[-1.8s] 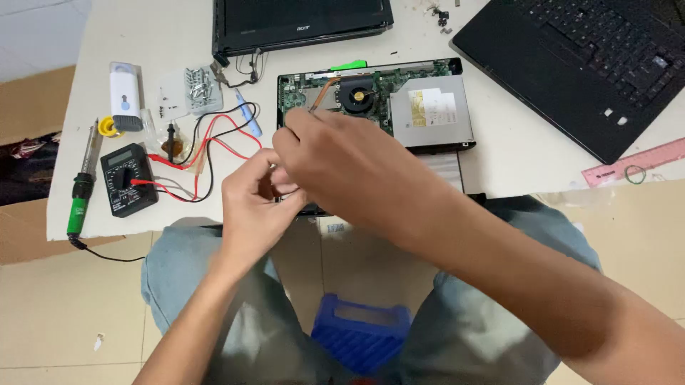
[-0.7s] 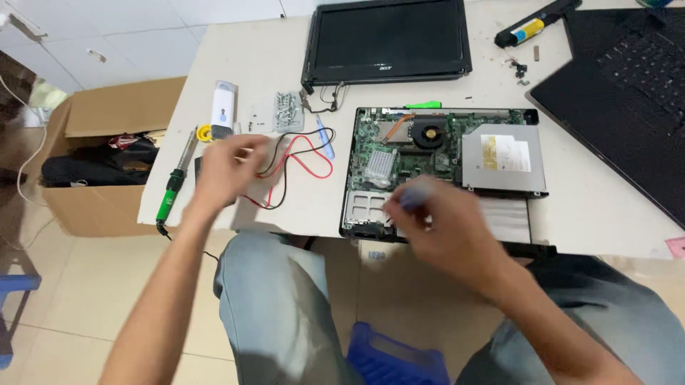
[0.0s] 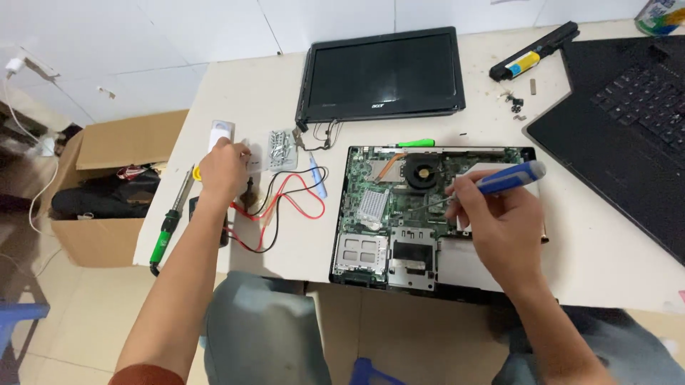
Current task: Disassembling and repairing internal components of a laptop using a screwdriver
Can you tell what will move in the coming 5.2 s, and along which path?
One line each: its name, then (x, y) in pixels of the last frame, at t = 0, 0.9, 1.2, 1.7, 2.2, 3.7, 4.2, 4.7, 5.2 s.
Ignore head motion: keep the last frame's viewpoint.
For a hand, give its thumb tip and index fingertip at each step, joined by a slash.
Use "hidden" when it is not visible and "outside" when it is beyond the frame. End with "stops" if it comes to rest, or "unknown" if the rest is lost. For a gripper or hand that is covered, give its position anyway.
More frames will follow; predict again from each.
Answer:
blue-handled screwdriver: (490, 184) (479, 188) (478, 190) (393, 222) (385, 215) (421, 209) (500, 183) (490, 198) (481, 197)
left hand: (244, 158)/(246, 157) (236, 150)/(237, 152) (270, 157)/(280, 164) (380, 224)/(400, 226) (370, 221)/(381, 225) (377, 227)/(378, 211) (365, 225)/(373, 225) (368, 232)/(371, 230) (365, 238)/(372, 233)
right hand: (463, 180)/(459, 190) (444, 184)/(441, 190) (451, 187)/(442, 194) (386, 222)/(385, 216) (388, 220)/(387, 214) (383, 217)/(377, 223) (534, 157)/(479, 176) (502, 189)/(469, 196) (478, 192)/(453, 198)

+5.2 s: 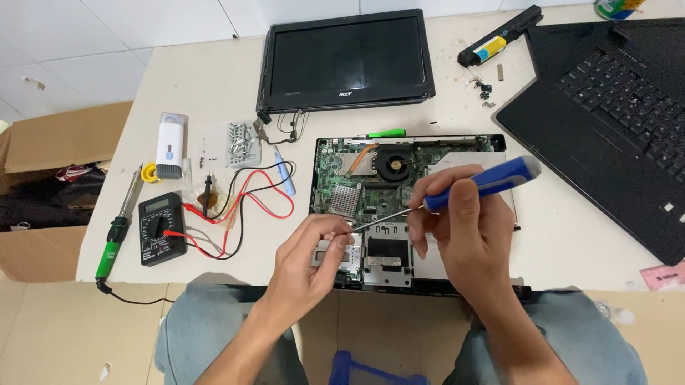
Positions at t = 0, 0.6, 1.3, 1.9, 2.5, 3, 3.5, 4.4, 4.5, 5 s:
blue-handled screwdriver: (462, 191) (354, 212) (298, 235) (299, 232) (306, 231) (300, 244) (288, 256) (283, 254) (287, 250) (288, 256)
left hand: (340, 239)/(347, 233) (305, 273)/(316, 268) (288, 289)/(317, 272) (287, 288)/(318, 271) (288, 280)/(312, 261) (313, 258)/(290, 237) (286, 255)/(306, 241) (292, 261)/(300, 257) (289, 257)/(291, 264) (295, 261)/(311, 253)
right hand: (460, 187)/(433, 193) (335, 226)/(350, 179) (291, 252)/(290, 206) (290, 253)/(289, 205) (294, 252)/(305, 225) (299, 254)/(315, 237) (294, 236)/(249, 243) (323, 247)/(258, 260) (324, 236)/(294, 247) (298, 235)/(304, 256)

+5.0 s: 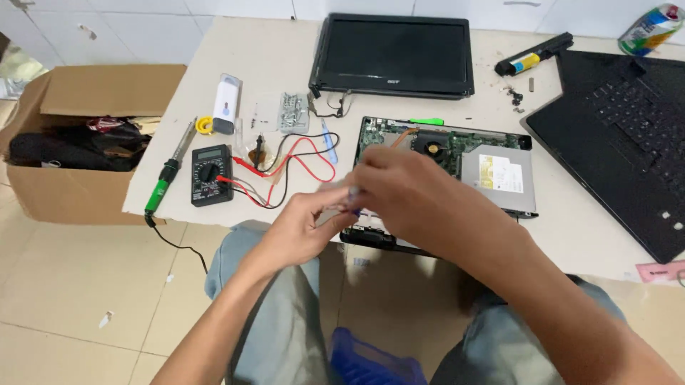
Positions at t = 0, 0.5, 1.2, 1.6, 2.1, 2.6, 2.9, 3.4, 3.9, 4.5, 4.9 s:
blue-handled screwdriver: (354, 205) (356, 206) (355, 208) hidden hidden hidden hidden (555, 136) (538, 146) (532, 202) (530, 197)
open laptop base with motherboard: (439, 189) (439, 189) (439, 189) (439, 189) (439, 189) (439, 189) (439, 189) (439, 189) (439, 189) (448, 196) (449, 198)
left hand: (357, 212)/(371, 208) (356, 209)/(369, 213) (362, 224)/(362, 188) (359, 215)/(362, 211) (361, 222)/(347, 210) (350, 218)/(352, 222) (356, 224)/(363, 216) (367, 256)/(370, 225) (366, 250)/(364, 236) (369, 250)/(361, 244) (362, 249)/(360, 242)
right hand: (368, 187)/(372, 206) (362, 198)/(369, 202) (382, 192)/(373, 196) (369, 191)/(369, 193) (342, 198)/(357, 214) (383, 212)/(361, 217) (354, 207)/(356, 201) (597, 132)/(592, 154) (578, 150)/(575, 170) (558, 214)/(553, 219) (559, 207)/(551, 212)

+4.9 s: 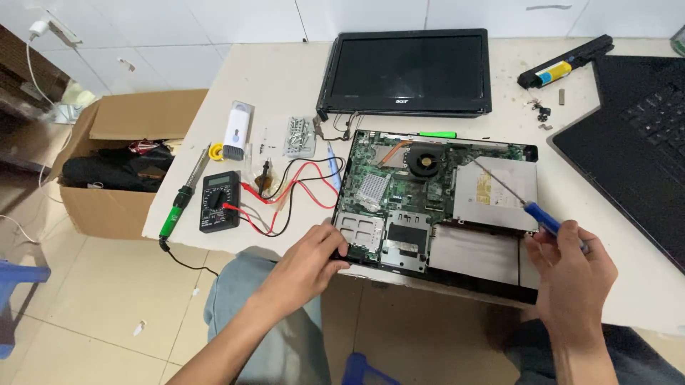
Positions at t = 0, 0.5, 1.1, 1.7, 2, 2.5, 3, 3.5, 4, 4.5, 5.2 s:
blue-handled screwdriver: (535, 211) (577, 207) (576, 205) (559, 204) (554, 204) (584, 207) (590, 238) (568, 247) (564, 247) (594, 249) (543, 232)
open laptop base with motherboard: (437, 212) (450, 207) stops
tiny screw: hidden hidden hidden hidden hidden hidden hidden (448, 252) (443, 250) (464, 264) (494, 266)
left hand: (344, 264)/(341, 256) (262, 151)/(266, 147) (260, 141)/(260, 141) (252, 151)/(259, 150) (247, 154)/(257, 153) (261, 140)/(258, 138) (403, 227)/(399, 212) (442, 260)/(435, 241) (443, 258)/(437, 246) (433, 261)/(455, 240) (452, 256)/(484, 267)
right hand: (569, 223)/(560, 228) (613, 225)/(604, 231) (615, 224)/(607, 228) (597, 219)/(591, 222) (591, 218)/(585, 218) (625, 224)/(614, 224) (668, 233)/(627, 227) (640, 241)/(605, 236) (629, 250)/(595, 235) (657, 236)/(622, 234) (536, 216)/(543, 225)

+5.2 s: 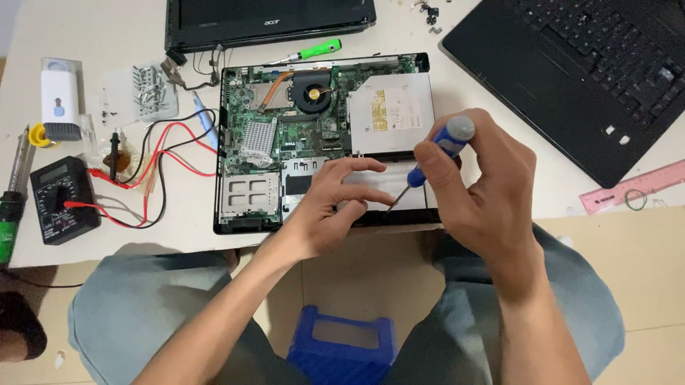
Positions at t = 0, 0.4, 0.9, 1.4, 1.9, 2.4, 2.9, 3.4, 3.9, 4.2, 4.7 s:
blue-handled screwdriver: (433, 158) (423, 161) (416, 170) (388, 167) (401, 183) (404, 187) (442, 174) (428, 191) (407, 194) (411, 184) (403, 197)
left hand: (358, 203)/(392, 207) (357, 201)/(390, 206) (359, 201)/(388, 209) (396, 197)/(395, 186) (395, 205)/(400, 202) (401, 203)/(401, 202) (362, 233)/(389, 230) (356, 270)/(349, 276) (416, 207)/(393, 194) (401, 200)/(409, 192) (406, 218)/(403, 216)
right hand: (423, 140)/(433, 149) (408, 150)/(424, 160) (387, 168)/(422, 178) (411, 166)/(421, 103) (415, 181)/(399, 158) (429, 179)/(395, 167) (398, 182)/(440, 146) (417, 177)/(415, 162) (423, 189)/(391, 146) (401, 183)/(402, 161) (420, 197)/(399, 173)

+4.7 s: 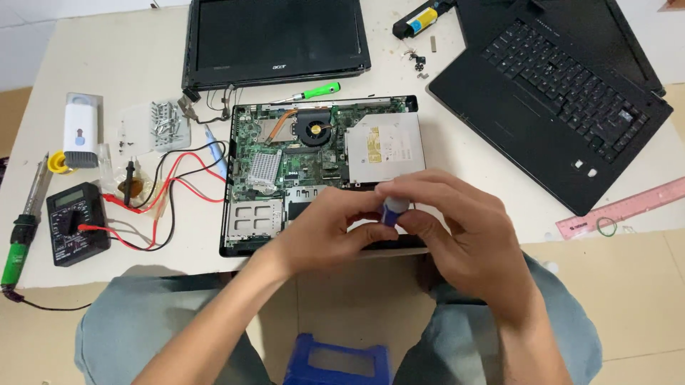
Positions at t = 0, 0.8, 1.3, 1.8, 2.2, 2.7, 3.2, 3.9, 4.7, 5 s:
blue-handled screwdriver: (392, 212) (395, 208) (394, 215) (399, 201) (412, 202) (398, 209) (378, 204) (556, 177) (484, 182) (513, 177)
left hand: (395, 231)/(393, 229) (392, 227)/(401, 221) (395, 236)/(398, 225) (400, 221)/(388, 219) (403, 232)/(412, 206) (389, 227)/(386, 230) (382, 225)/(396, 215) (397, 247)/(398, 236) (393, 258)/(402, 240) (390, 269)/(400, 236)
right hand: (405, 211)/(387, 190) (399, 207)/(394, 193) (408, 222)/(394, 191) (383, 210)/(405, 183) (389, 207)/(415, 188) (399, 213)/(395, 195) (406, 219)/(395, 167) (628, 152)/(623, 139) (534, 144)/(529, 131) (568, 138)/outside

